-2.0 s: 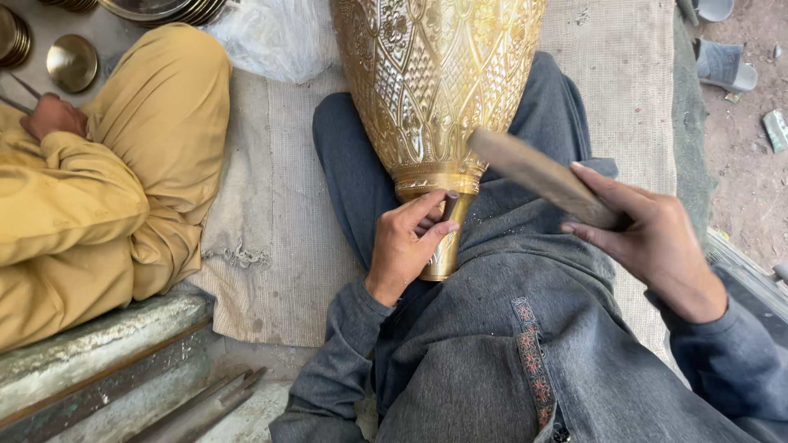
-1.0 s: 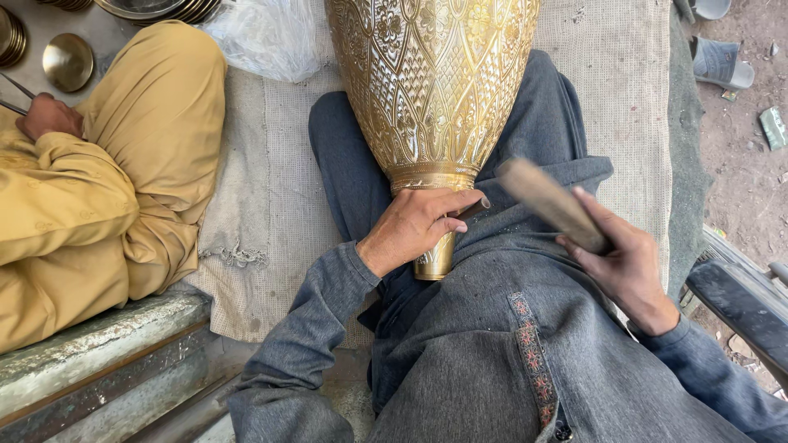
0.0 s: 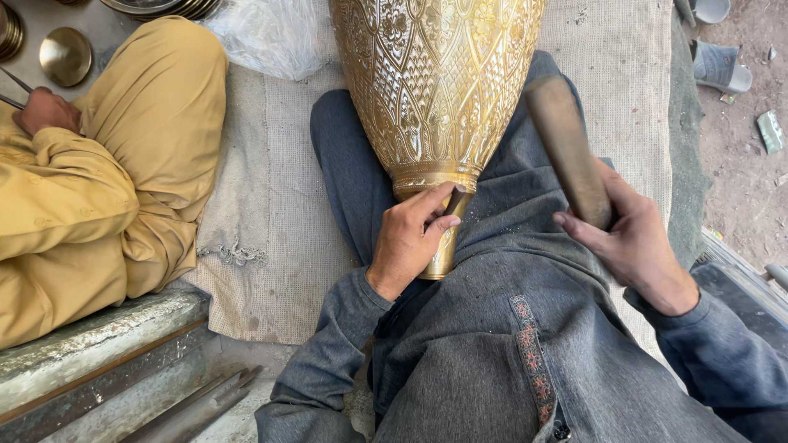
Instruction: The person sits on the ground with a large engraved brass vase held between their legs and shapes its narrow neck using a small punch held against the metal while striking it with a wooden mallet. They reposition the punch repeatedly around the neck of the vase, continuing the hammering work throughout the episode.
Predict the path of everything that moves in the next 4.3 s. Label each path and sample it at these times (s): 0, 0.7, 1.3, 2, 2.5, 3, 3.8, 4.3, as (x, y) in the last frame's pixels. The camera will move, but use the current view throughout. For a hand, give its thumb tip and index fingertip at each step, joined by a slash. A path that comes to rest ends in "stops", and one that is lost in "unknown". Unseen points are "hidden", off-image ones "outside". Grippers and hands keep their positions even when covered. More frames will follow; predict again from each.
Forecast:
wooden mallet stick: (584, 185) (557, 198) (540, 173) (572, 187) (600, 218) (580, 222) (582, 189) (541, 166)
small metal punch: (454, 203) (407, 212) (421, 212) (446, 203) (472, 208) (467, 209) (459, 207) (431, 203)
left hand: (460, 220)/(455, 181) (423, 214)/(399, 195) (437, 219)/(415, 197) (457, 218)/(445, 182) (469, 228)/(477, 190) (462, 227)/(474, 190) (458, 223)/(460, 187) (443, 216)/(427, 184)
right hand: (555, 229)/(565, 165) (547, 227)/(539, 158) (539, 211)/(519, 140) (561, 226)/(545, 160) (562, 244)/(580, 186) (572, 241)/(589, 184) (561, 230)/(565, 167) (540, 210)/(519, 145)

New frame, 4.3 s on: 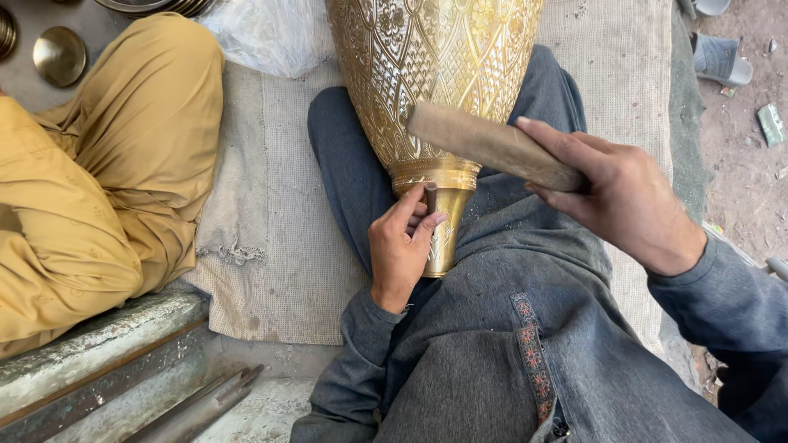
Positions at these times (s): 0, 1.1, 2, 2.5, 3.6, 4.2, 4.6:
wooden mallet stick: (542, 162) (522, 165) (574, 199) (578, 221) (560, 194) (552, 186) (583, 194)
small metal punch: (431, 201) (413, 209) (449, 199) (465, 203) (430, 196) (438, 209) (441, 210)
left hand: (443, 214)/(426, 182) (431, 213)/(405, 191) (455, 217)/(446, 179) (461, 222)/(471, 183) (442, 212)/(431, 180) (449, 223)/(440, 187) (450, 224)/(439, 188)
right hand: (540, 207)/(519, 142) (527, 204)/(505, 129) (560, 231)/(557, 161) (562, 243)/(581, 183) (548, 228)/(547, 159) (540, 222)/(536, 152) (547, 216)/(527, 157)

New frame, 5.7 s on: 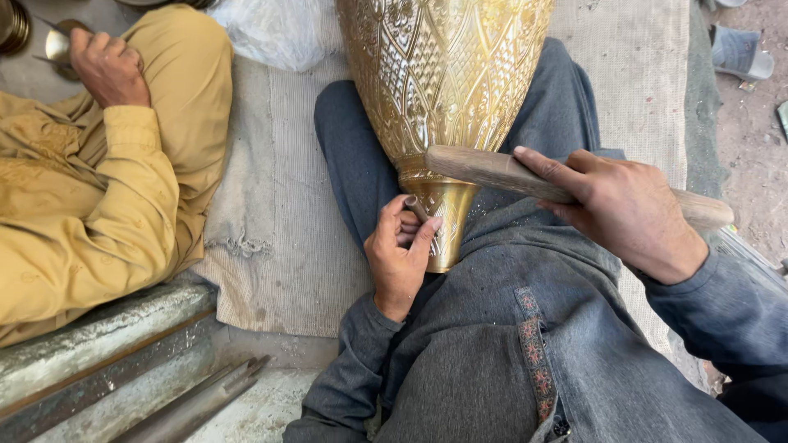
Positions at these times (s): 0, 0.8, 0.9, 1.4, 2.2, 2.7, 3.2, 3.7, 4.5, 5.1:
wooden mallet stick: (576, 187) (568, 196) (575, 195) (580, 206) (581, 219) (564, 193) (577, 195) (595, 218) (583, 220) (579, 171)
small metal punch: (419, 210) (441, 209) (445, 210) (463, 206) (453, 199) (450, 201) (460, 203) (467, 212) (471, 219) (445, 205)
left hand: (437, 219)/(413, 197) (454, 222)/(439, 189) (457, 223)/(442, 189) (469, 227)/(465, 184) (458, 218)/(456, 182) (456, 222)/(450, 182) (461, 224)/(461, 186) (466, 235)/(473, 194) (467, 236)/(484, 203) (454, 223)/(446, 186)
right hand: (547, 209)/(524, 148) (549, 223)/(544, 151) (551, 221)/(550, 149) (566, 231)/(572, 171) (567, 243)/(580, 182) (544, 224)/(555, 158) (563, 233)/(561, 164) (566, 244)/(577, 198) (572, 239)/(586, 182) (556, 209)/(553, 138)

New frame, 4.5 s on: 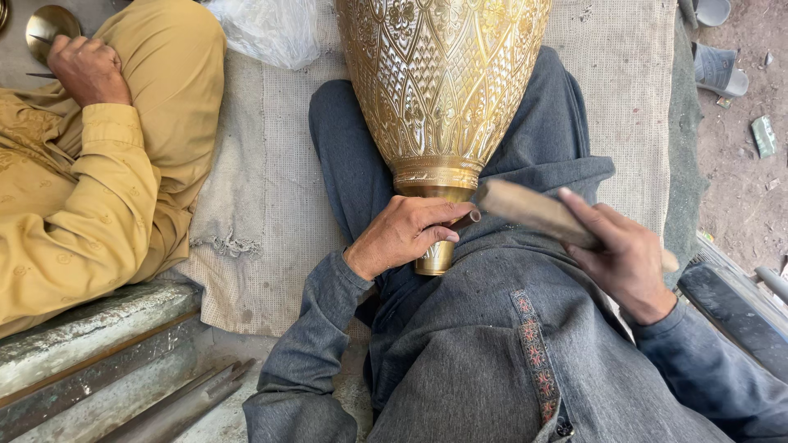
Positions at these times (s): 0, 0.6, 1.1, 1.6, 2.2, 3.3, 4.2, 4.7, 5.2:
wooden mallet stick: (573, 225) (571, 176) (573, 180) (572, 179) (566, 182) (564, 182) (588, 214) (603, 204) hidden
small metal punch: (464, 221) (438, 207) (412, 215) (415, 210) (442, 212) (432, 214) (461, 221) (365, 182) (308, 99)
left hand: (459, 238)/(477, 206) (447, 225)/(440, 188) (431, 223)/(414, 210) (431, 224)/(416, 194) (449, 231)/(443, 195) (444, 228)/(429, 198) (461, 241)/(464, 201) (377, 185)/(364, 159) (312, 74)/(312, 66)
right hand: (561, 244)/(575, 188) (548, 213)/(546, 143) (511, 214)/(478, 159) (540, 202)/(519, 136) (541, 223)/(537, 156) (547, 216)/(535, 147) (568, 245)/(575, 188) (582, 210)/(608, 186) (590, 118)/(600, 97)

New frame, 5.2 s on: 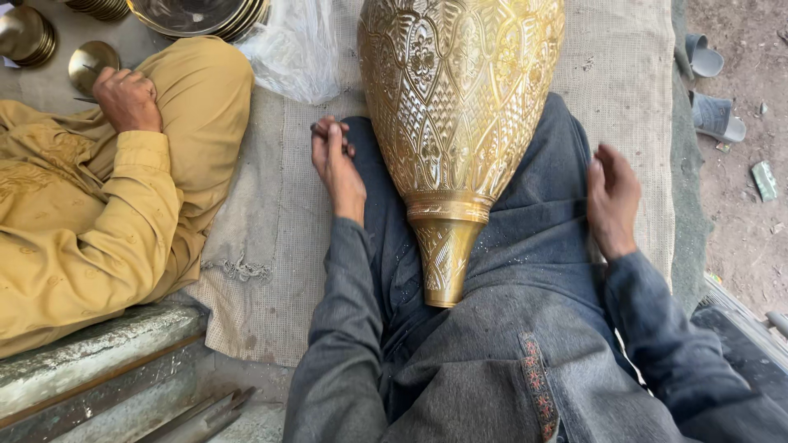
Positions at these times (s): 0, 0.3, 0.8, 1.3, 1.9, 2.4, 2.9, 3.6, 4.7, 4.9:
engraved brass vase: (458, 123) (460, 124) (452, 124) (447, 125) (452, 129) (448, 130) (452, 126) (447, 136) stops
wooden mallet stick: hidden hidden hidden hidden hidden hidden hidden hidden (578, 202) (597, 208)
small metal punch: (325, 133) (331, 114) (346, 110) (315, 125) (322, 119) (331, 113) (332, 116) (389, 223) (427, 274) (433, 267)
left hand: (330, 111)/(331, 103) (327, 82)/(329, 69) (352, 96)/(356, 84) (317, 91)/(315, 78) (325, 98)/(336, 90) (331, 88)/(344, 87) (330, 79)/(337, 73) (403, 236)/(391, 217) (442, 278)/(421, 254) (450, 276)/(437, 259)
right hand: (594, 159)/(603, 139) (580, 9)/(547, 5) outside/(516, 13) outside (619, 147)/(617, 134) outside (568, 17)/(544, 18) (588, 236)/(600, 227) (504, 237)/(437, 211) (531, 228)/(469, 196)

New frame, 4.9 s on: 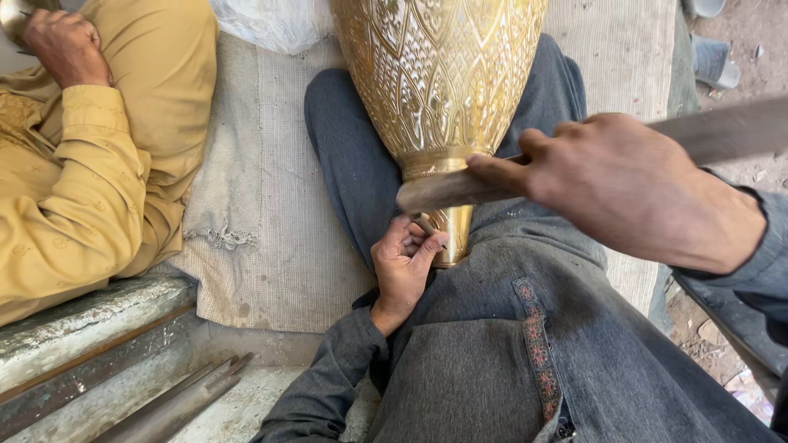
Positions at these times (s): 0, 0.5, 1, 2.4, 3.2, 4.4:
wooden mallet stick: (597, 158) (583, 207) (592, 209) (581, 161) (598, 184) (593, 242)
small metal punch: (426, 228) (455, 219) (468, 222) (419, 228) (434, 229) (477, 235)
left hand: (443, 236)/(430, 219) (461, 237)/(460, 204) (467, 242)/(479, 208) (437, 234)/(415, 210) (447, 234)/(435, 225) (468, 249)/(488, 221)
right hand: (528, 182)/(463, 151) (558, 229)/(548, 161) (573, 235)/(582, 172) (522, 180)/(463, 148) (538, 203)/(482, 170) (585, 260)/(590, 207)

